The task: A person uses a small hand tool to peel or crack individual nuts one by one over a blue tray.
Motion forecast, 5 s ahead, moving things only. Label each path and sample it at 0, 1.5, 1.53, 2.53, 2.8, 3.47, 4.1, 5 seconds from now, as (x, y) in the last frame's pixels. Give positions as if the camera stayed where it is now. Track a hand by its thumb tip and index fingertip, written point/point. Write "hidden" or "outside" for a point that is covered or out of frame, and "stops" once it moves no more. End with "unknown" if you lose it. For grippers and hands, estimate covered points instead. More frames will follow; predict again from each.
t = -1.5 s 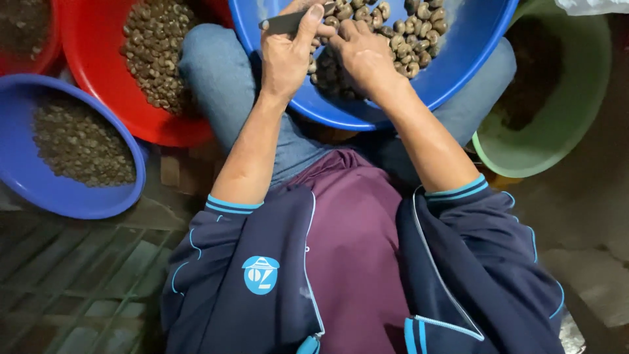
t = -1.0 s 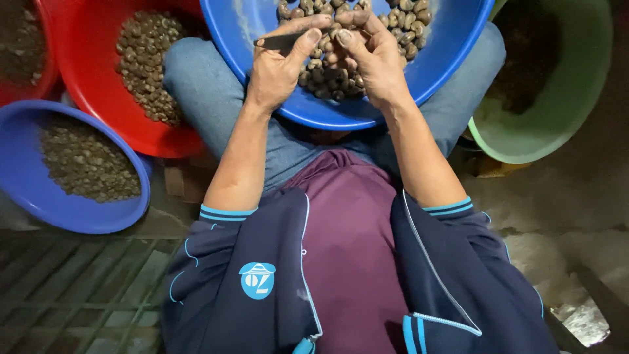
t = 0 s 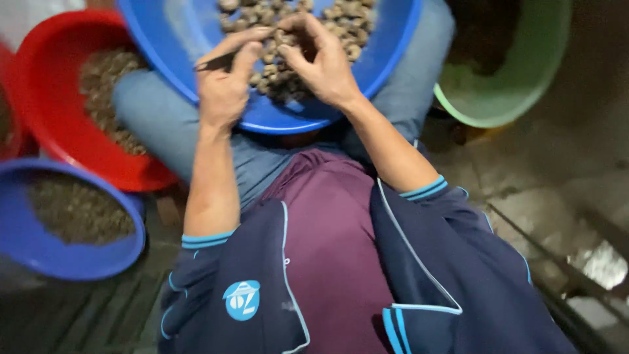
small dark knife: (222, 62) (206, 55) (207, 56) (212, 60) (210, 60) (216, 60) (220, 58) (190, 59)
brown cashew nut: hidden (272, 31) (274, 26) (259, 37) (258, 37) (262, 38) (297, 21) hidden
left hand: (254, 46)/(262, 34) (237, 41)/(239, 25) (238, 42)/(242, 26) (244, 45)/(247, 30) (245, 46)/(248, 28) (250, 49)/(253, 32) (254, 43)/(260, 30) (218, 39)/(220, 19)
right hand: (290, 50)/(285, 27) (282, 31)/(278, 22) (284, 28)/(277, 17) (260, 50)/(257, 25) (261, 51)/(259, 28) (264, 49)/(259, 27) (304, 34)/(303, 14) (271, 65)/(258, 46)

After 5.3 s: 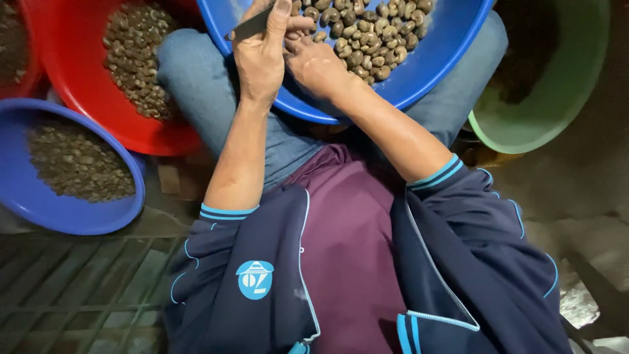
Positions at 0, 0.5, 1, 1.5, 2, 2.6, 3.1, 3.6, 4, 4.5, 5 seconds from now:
small dark knife: (254, 25) (266, 22) (283, 32) (286, 32) (288, 33) (286, 32) (293, 41) (295, 25) (262, 2) outside outside
brown cashew nut: hidden (319, 26) (335, 16) (340, 16) (341, 15) (340, 18) (344, 25) hidden hidden hidden hidden
left hand: (287, 10)/outside (303, 10)/outside (322, 25)/(327, 5) (326, 27)/(332, 10) (326, 28)/(332, 10) (325, 26)/(331, 10) (331, 35)/(339, 15) (329, 15)/outside outside outside outside
right hand: (289, 62)/(282, 49) (325, 29)/(319, 22) (343, 23)/outside (340, 32)/(347, 3) (333, 32)/(345, 7) (331, 35)/(346, 9) (347, 26)/(339, 12) (443, 22)/(446, 12) (558, 52)/(586, 36) outside outside

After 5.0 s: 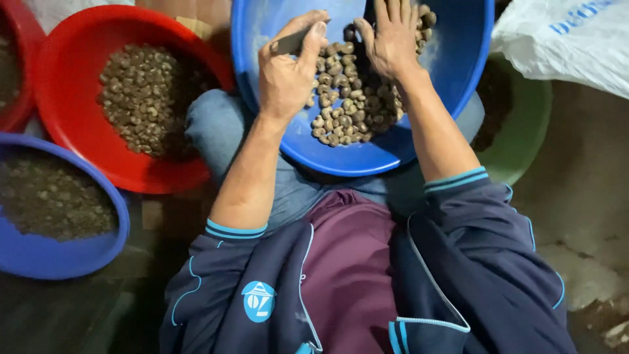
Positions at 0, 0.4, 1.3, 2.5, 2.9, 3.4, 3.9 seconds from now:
small dark knife: (291, 43) (309, 46) (337, 75) (340, 81) (332, 85) (333, 89) (328, 81)
brown cashew nut: hidden hidden (384, 73) (370, 81) (367, 83) (367, 88) hidden
left hand: (323, 31)/(324, 15) (337, 37)/(339, 20) (365, 76)/(371, 67) (361, 79)/(362, 71) (355, 86)/(356, 80) (355, 91)/(356, 86) (355, 74)/(356, 67)
right hand: (357, 22)/outside (392, 79)/(386, 61) (389, 85)/(380, 65) (361, 91)/(367, 83) (358, 97)/(360, 88) (368, 100)/(362, 91) (479, 71)/(490, 63)

